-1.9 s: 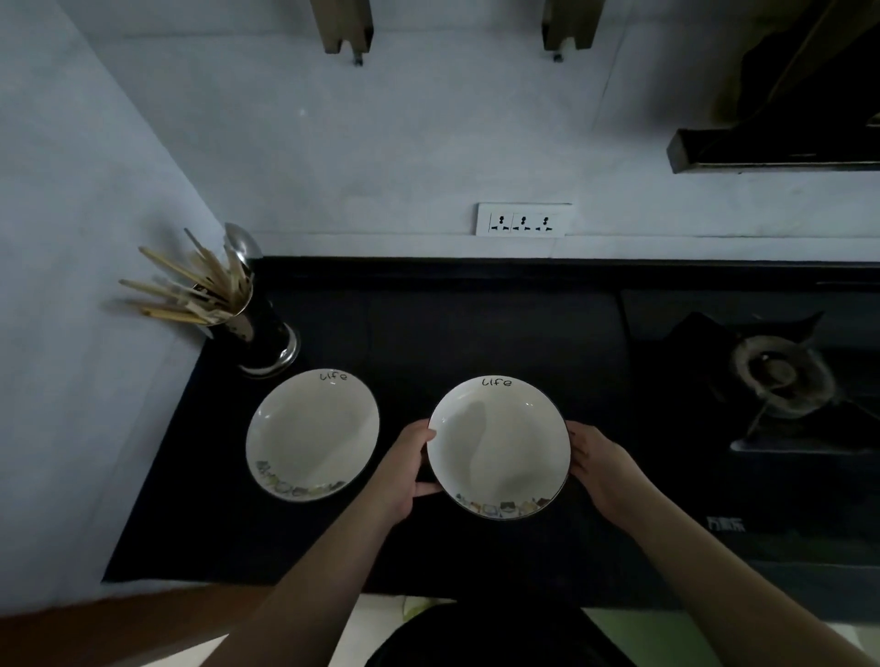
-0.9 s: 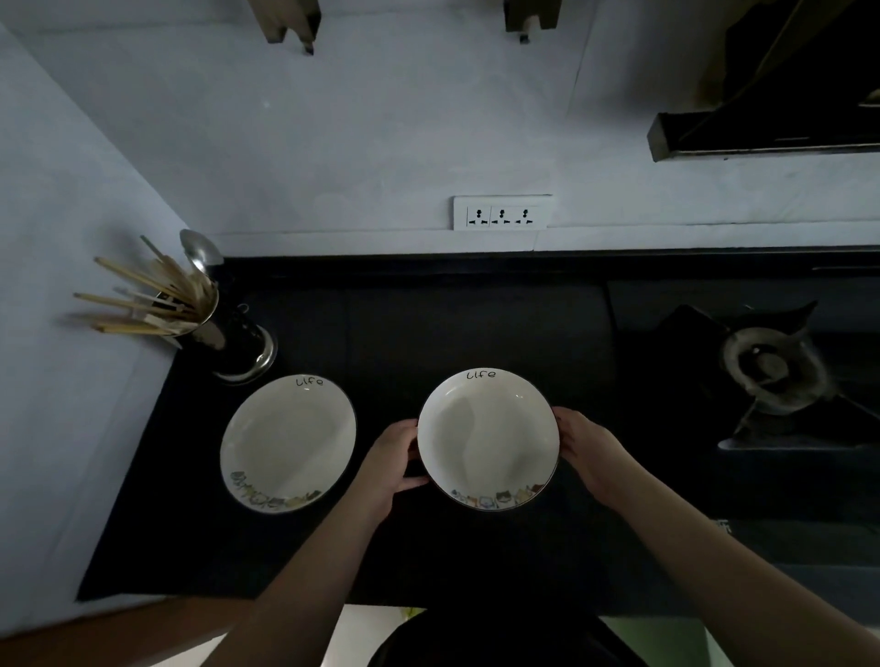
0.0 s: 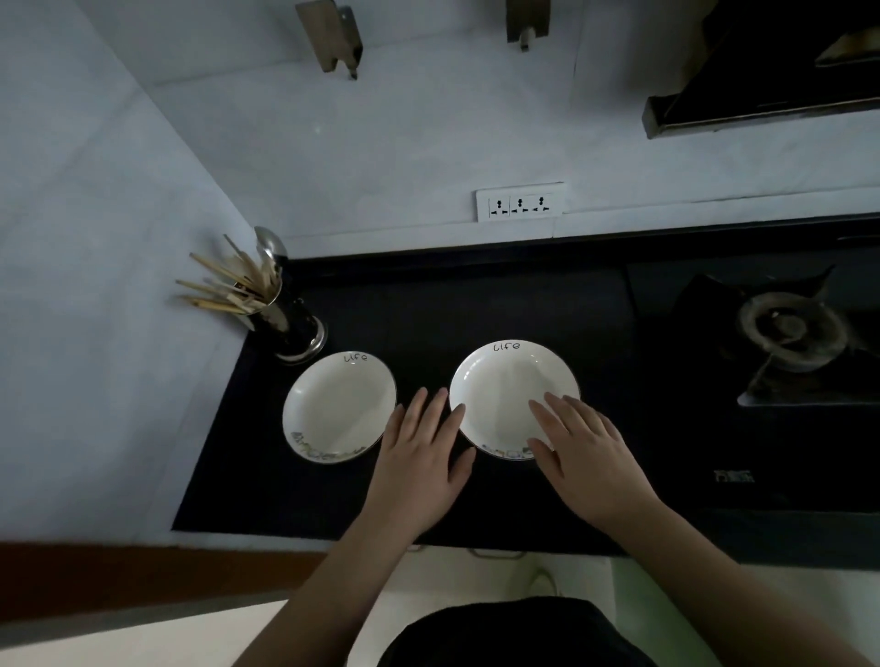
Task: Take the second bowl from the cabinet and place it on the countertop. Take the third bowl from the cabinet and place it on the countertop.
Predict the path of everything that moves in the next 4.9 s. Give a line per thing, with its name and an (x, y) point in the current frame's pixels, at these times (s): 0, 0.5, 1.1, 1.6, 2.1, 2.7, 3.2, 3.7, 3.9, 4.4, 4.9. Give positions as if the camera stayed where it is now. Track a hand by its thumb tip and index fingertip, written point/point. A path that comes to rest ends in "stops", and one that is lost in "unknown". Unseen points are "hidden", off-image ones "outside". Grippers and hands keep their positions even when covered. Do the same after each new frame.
left hand: (470, 448)/(458, 403) (414, 546)/(412, 480) outside outside outside unknown
right hand: (533, 439)/(534, 400) (477, 554)/(498, 495) outside outside unknown

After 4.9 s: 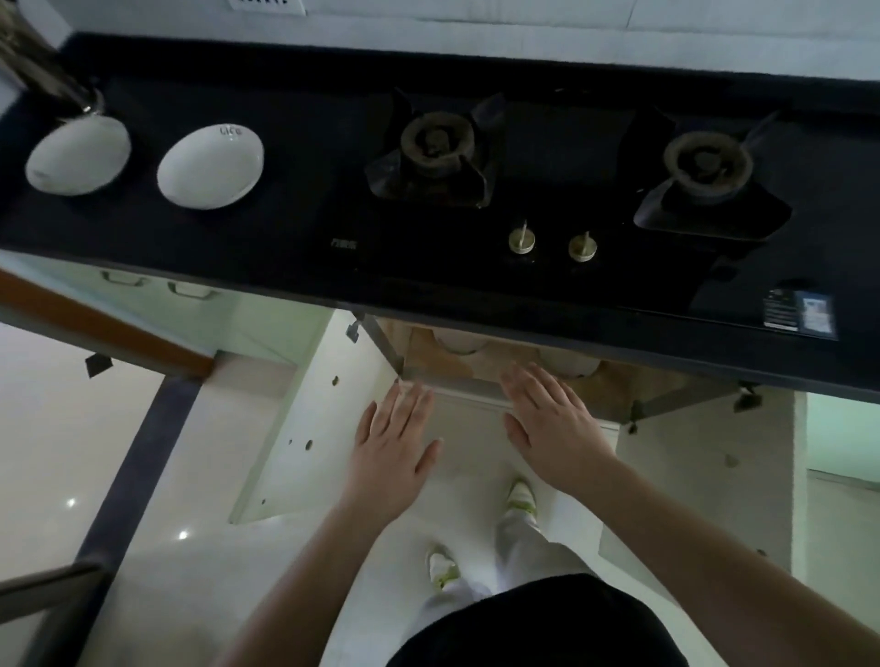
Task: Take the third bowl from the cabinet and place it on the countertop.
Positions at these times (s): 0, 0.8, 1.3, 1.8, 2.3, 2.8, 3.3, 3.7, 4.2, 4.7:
white shallow bowl with cartoon print: (461, 340) (461, 340) (461, 340) (461, 340) (461, 340) (461, 340) (460, 352) (461, 350) (461, 359) (461, 366)
left hand: (437, 436)/(426, 386) (427, 405)/(419, 379) (444, 397)/(437, 381) (457, 380)/(454, 359) (453, 367)/(449, 348) (454, 370)/(449, 350) (458, 379)/(455, 372) (420, 348)/(429, 347) (418, 347)/(436, 352) (422, 353)/(437, 356)
right hand: (507, 413)/(506, 372) (476, 399)/(478, 373) (483, 385)/(484, 366) (482, 370)/(478, 350) (474, 365)/(472, 347) (476, 368)/(475, 352) (479, 368)/(481, 364) (489, 338)/(486, 339) (493, 340)/(484, 345) (494, 347)/(483, 352)

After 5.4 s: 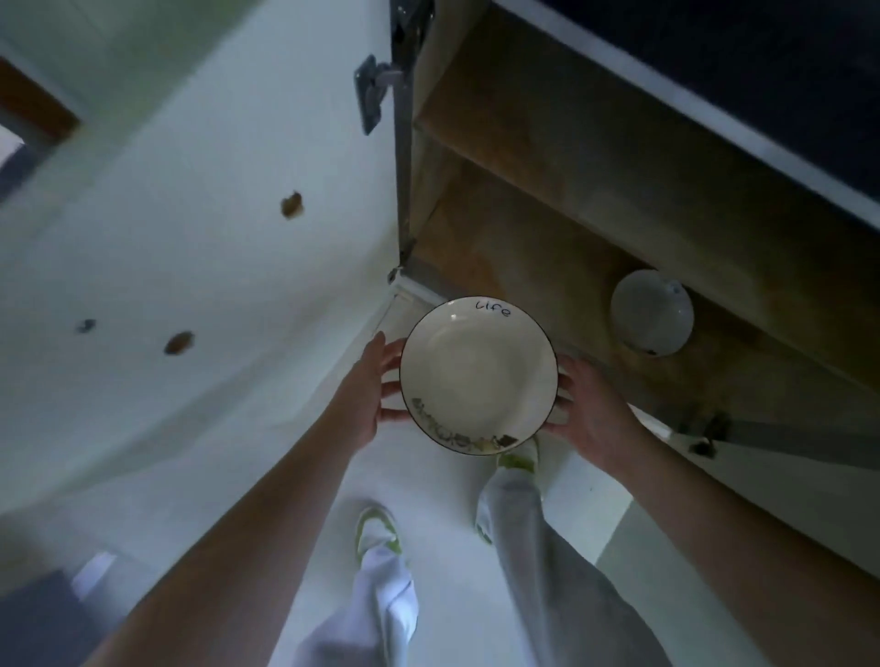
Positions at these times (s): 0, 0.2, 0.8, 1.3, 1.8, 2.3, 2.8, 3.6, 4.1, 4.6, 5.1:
white shallow bowl with cartoon print: (478, 375) (460, 419) hidden hidden hidden hidden hidden hidden hidden outside outside
left hand: (380, 334)/(414, 344) (309, 361)/(373, 375) unknown
right hand: (560, 357)/(536, 353) (564, 400)/(535, 381) unknown

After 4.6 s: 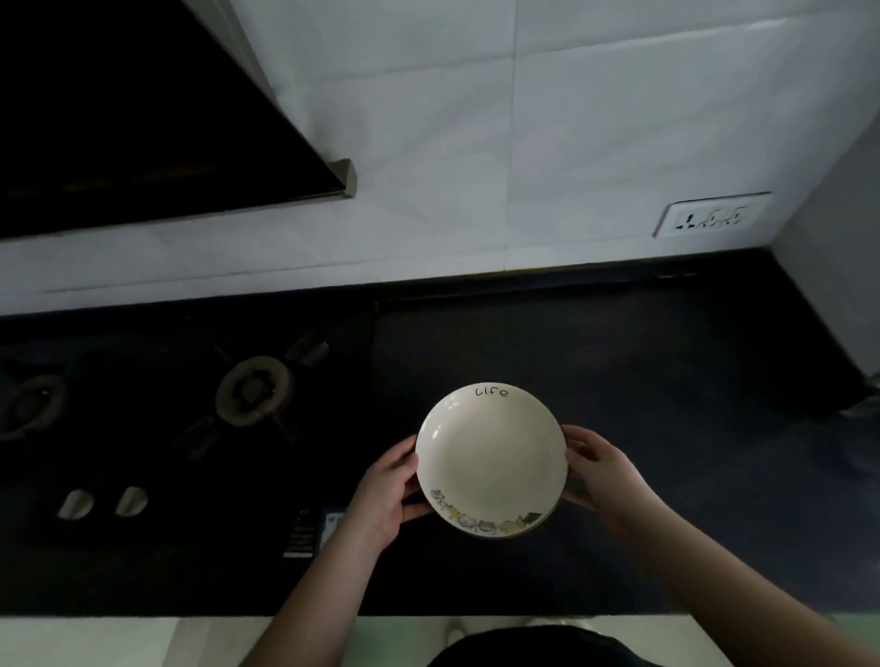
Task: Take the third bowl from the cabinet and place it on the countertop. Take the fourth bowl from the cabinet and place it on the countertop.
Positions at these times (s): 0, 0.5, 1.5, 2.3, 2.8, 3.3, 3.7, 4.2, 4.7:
white shallow bowl with cartoon print: (491, 459) (479, 437) (467, 433) stops
left hand: (418, 456)/(423, 436) (413, 436)/(417, 416) (403, 432)/(406, 415) (393, 493)/(389, 467) (416, 612)/(404, 556) outside outside unknown
right hand: (560, 446)/(553, 429) (543, 429)/(536, 412) (528, 423)/(522, 406) (523, 488)/(522, 478) (509, 612)/(515, 545) outside outside unknown

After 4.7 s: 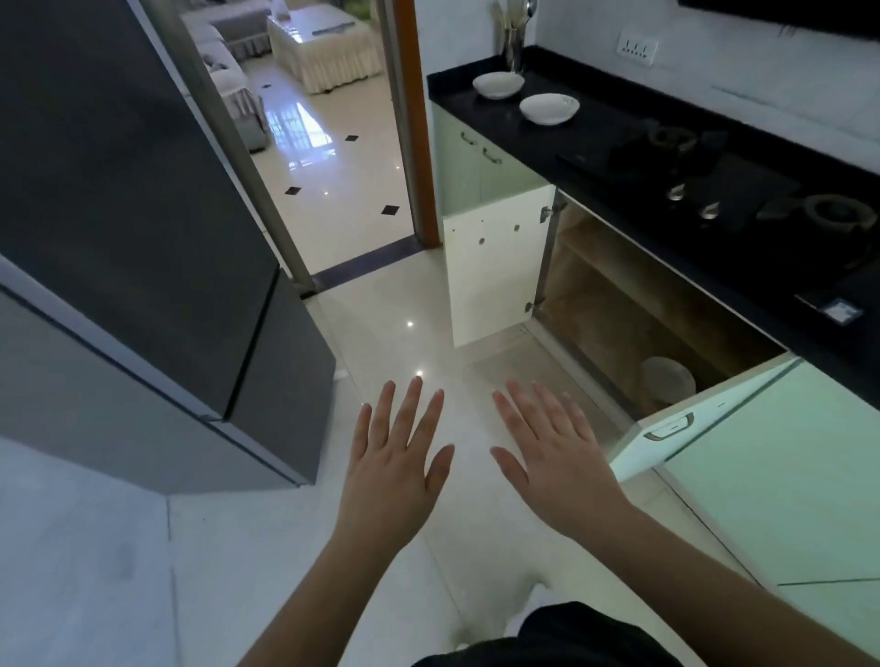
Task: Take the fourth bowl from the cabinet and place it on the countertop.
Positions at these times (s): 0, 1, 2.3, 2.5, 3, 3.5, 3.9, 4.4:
left hand: (453, 444)/(435, 391) (524, 230)/(523, 204) (592, 233)/(601, 235) (612, 249)/(625, 249) (604, 306)/(613, 308) (607, 341)/(616, 341) (613, 360)/(629, 353) (625, 370)/(638, 363)
right hand: (490, 448)/(498, 400) (548, 248)/(561, 237) (611, 244)/(641, 239) (628, 259)/(654, 252) (626, 314)/(647, 311) (635, 358)/(653, 352) (636, 377)/(653, 371) (645, 388)/(662, 382)

